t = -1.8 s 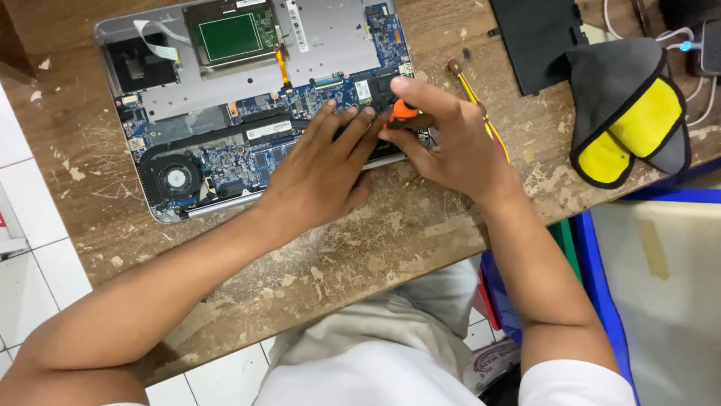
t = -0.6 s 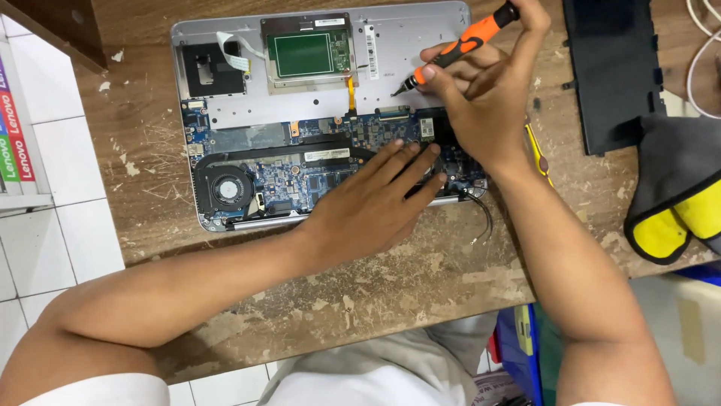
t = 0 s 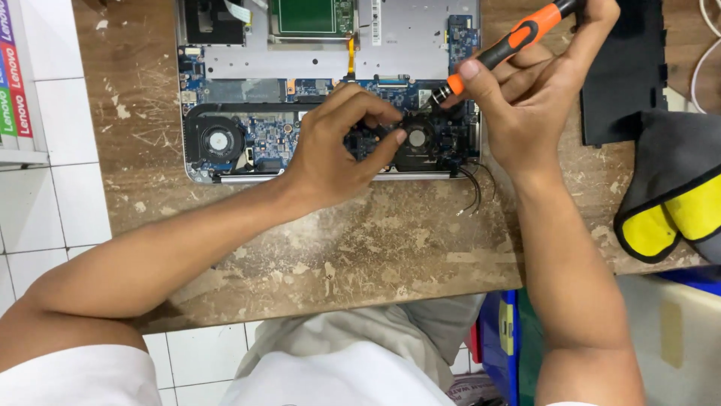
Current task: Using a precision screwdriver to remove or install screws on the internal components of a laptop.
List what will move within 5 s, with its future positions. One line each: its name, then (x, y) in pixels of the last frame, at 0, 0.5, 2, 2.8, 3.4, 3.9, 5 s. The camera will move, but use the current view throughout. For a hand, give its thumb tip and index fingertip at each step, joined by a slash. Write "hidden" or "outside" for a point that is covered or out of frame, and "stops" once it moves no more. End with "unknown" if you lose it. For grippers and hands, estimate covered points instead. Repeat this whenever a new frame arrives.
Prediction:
orange and black precision screwdriver: (507, 45) (488, 61) (487, 70) (457, 85) (450, 86) (447, 89) (427, 95)
left hand: (399, 132)/(398, 121) (403, 139)/(404, 131) (404, 134)/(398, 133) (405, 157)/(398, 135) (396, 164)/(394, 132) stops
right hand: (472, 56)/outside (453, 69)/(543, 6) (450, 89)/(564, 31) (419, 103)/(484, 42) (416, 107)/(473, 46) (414, 113)/(465, 52) (420, 117)/(433, 66)

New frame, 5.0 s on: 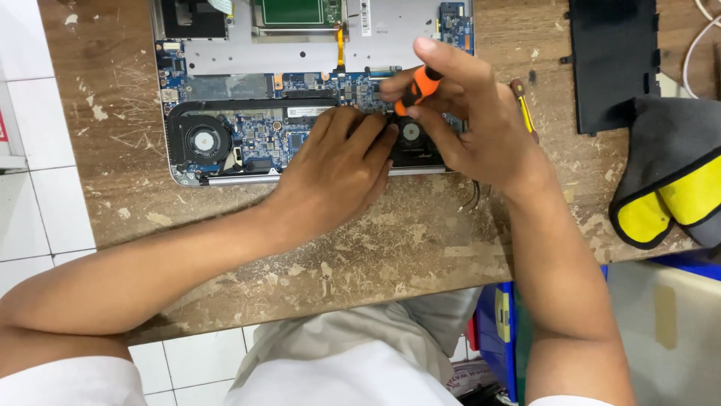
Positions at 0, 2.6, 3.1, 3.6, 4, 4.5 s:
orange and black precision screwdriver: (418, 88) (418, 107) (426, 106) (422, 110) (418, 104) (465, 72)
left hand: (387, 161)/(387, 127) (355, 116)/(363, 92) outside/(316, 7) unknown
right hand: (412, 111)/(424, 58) (407, 124)/(422, 82) (403, 125)/(440, 82) (413, 128)/(433, 85) (406, 119)/(425, 75) (431, 87)/(503, 29)

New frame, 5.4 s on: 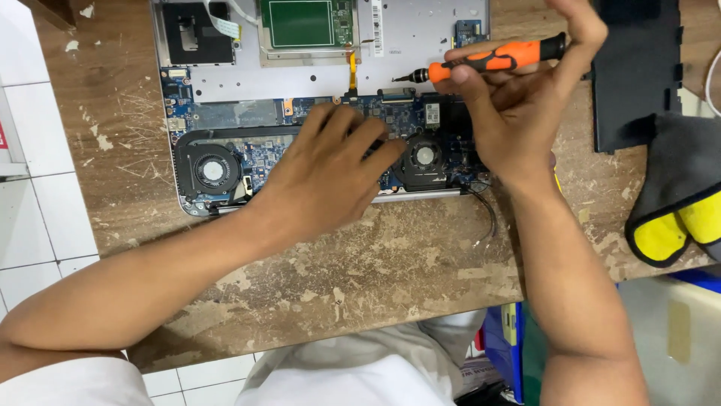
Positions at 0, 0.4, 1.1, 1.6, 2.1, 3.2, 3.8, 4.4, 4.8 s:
orange and black precision screwdriver: (491, 61) (513, 77) (500, 84) (495, 89) (492, 99) (481, 105) (494, 101) stops
left hand: (377, 172)/(397, 143) (406, 154)/(402, 131) (412, 159)/(408, 149) (407, 157)/(401, 156) (404, 157)/(396, 158) (400, 155)/(393, 158) (396, 150)/(392, 158) (394, 151)/(387, 156) (394, 147)/(384, 154)
right hand: (461, 61)/(547, 12) (486, 77)/(576, 18) (472, 88)/(551, 33) (471, 88)/(549, 43) (458, 106)/(550, 47) (448, 112)/(533, 53) (461, 106)/(549, 54) (459, 112)/(547, 53) (447, 120)/(555, 48)

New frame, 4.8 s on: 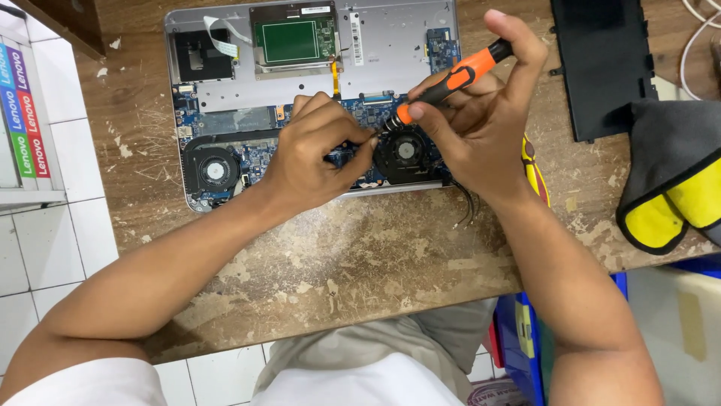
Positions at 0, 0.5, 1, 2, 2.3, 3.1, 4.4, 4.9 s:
orange and black precision screwdriver: (451, 82) (494, 61) (460, 74) (437, 101) (442, 100) (441, 103) (432, 104) (442, 92)
left hand: (373, 138)/(364, 144) (392, 168)/(394, 133) (397, 195)/(409, 149) (393, 193)/(407, 150) (392, 197)/(408, 152) stops
right hand: (413, 106)/(487, 29) (462, 77)/(555, 16) (441, 97)/(489, 28) (432, 121)/(450, 68) (419, 122)/(459, 71) (416, 122)/(453, 74) (414, 128)/(437, 79) (413, 124)/(448, 64)

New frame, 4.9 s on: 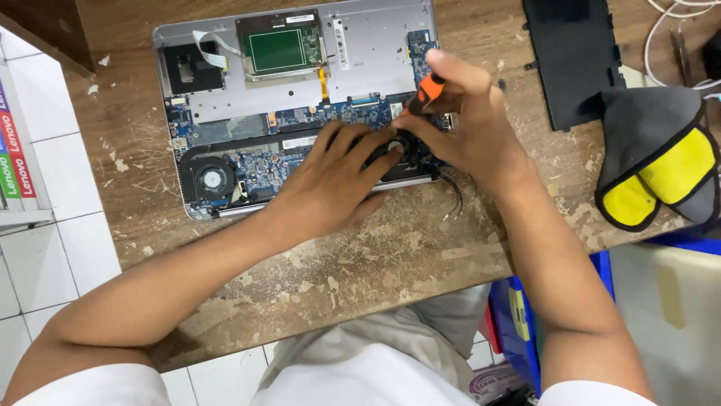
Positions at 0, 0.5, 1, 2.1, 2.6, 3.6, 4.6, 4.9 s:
orange and black precision screwdriver: (426, 94) (441, 92) (395, 71) (439, 79) (441, 81) (458, 74) (420, 94) (415, 94)
left hand: (385, 200)/(395, 153) (383, 203)/(391, 155) (380, 198)/(384, 152) (369, 137)/(362, 132) (367, 137)/(358, 133) (383, 172)/(369, 130) (371, 162)/(376, 144) (361, 162)/(373, 143)
right hand: (401, 124)/(430, 68) (411, 112)/(459, 59) (382, 86)/(414, 65) (419, 84)/(467, 40) (419, 86)/(470, 42) (434, 77)/(508, 21) (402, 113)/(443, 62) (399, 114)/(434, 64)

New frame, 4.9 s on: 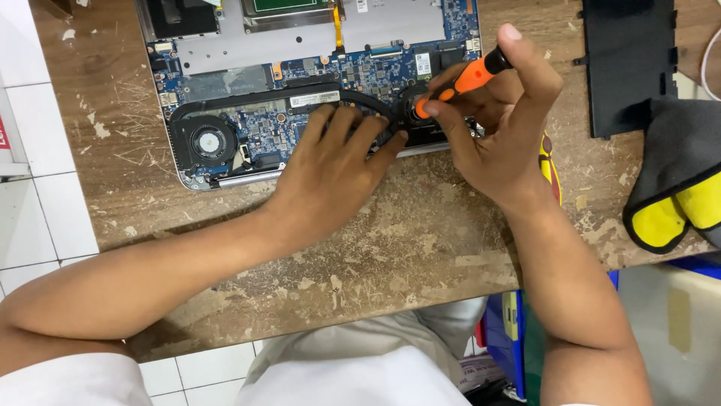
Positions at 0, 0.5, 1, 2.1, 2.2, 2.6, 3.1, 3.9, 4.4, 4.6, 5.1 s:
orange and black precision screwdriver: (462, 82) (455, 82) (482, 77) (461, 82) (455, 82) (453, 82) (445, 87) (428, 95) (417, 96) (433, 93) (420, 107)
left hand: (379, 153)/(396, 133) (383, 154)/(397, 132) (397, 145)/(390, 119) (396, 153)/(393, 115) (395, 153)/(394, 112) (393, 152)/(396, 116) (394, 154)/(395, 121) (394, 155)/(394, 121) (393, 155)/(395, 121) (394, 156)/(395, 119) (395, 158)/(392, 125)
right hand: (434, 103)/(500, 48) (430, 101)/(494, 45) (447, 92)/(544, 32) (430, 105)/(504, 47) (426, 103)/(494, 44) (426, 102)/(490, 45) (425, 104)/(479, 51) (403, 111)/(446, 61) (412, 114)/(434, 66) (399, 112)/(458, 64) (408, 123)/(441, 78)

